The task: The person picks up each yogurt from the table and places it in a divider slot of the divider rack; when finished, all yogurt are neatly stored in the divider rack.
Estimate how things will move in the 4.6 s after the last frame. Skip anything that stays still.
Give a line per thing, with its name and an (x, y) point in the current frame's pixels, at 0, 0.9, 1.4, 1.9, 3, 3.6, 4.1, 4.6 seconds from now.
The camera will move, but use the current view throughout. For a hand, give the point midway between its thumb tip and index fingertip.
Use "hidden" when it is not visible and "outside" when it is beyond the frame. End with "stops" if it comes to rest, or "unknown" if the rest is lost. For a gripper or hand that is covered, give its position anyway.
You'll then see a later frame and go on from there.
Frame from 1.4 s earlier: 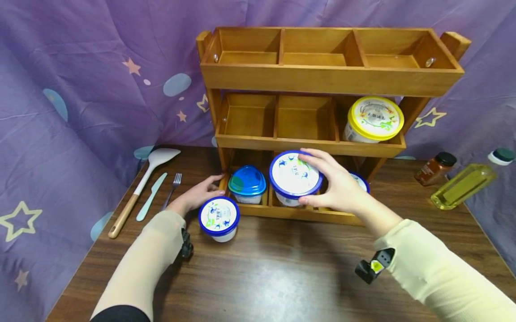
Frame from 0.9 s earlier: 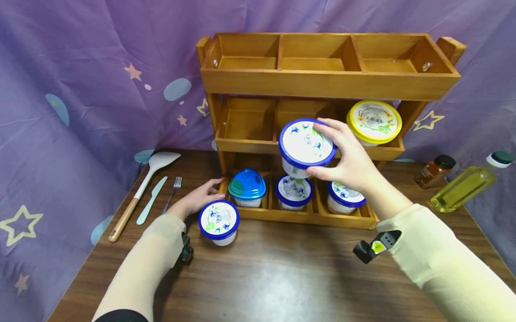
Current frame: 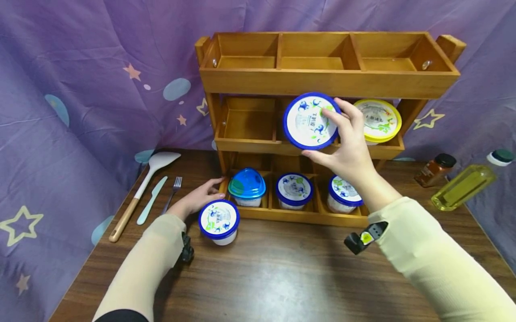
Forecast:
right hand: (319, 133) (310, 128) (311, 126) (315, 130) (264, 204) (239, 225) (243, 228) (237, 227)

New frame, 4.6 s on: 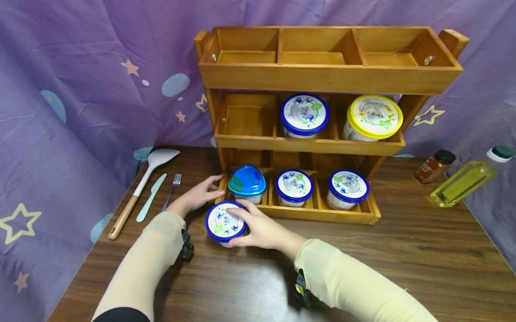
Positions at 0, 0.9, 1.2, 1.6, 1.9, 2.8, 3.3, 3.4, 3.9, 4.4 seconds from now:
yogurt tub with blue-rimmed lid: (227, 224) (228, 210) (235, 185) (242, 139) (243, 123) (241, 115) stops
right hand: (237, 225) (243, 210) (249, 186) (257, 142) (257, 129) (252, 124) (249, 119) (250, 119) (251, 120) (257, 129)

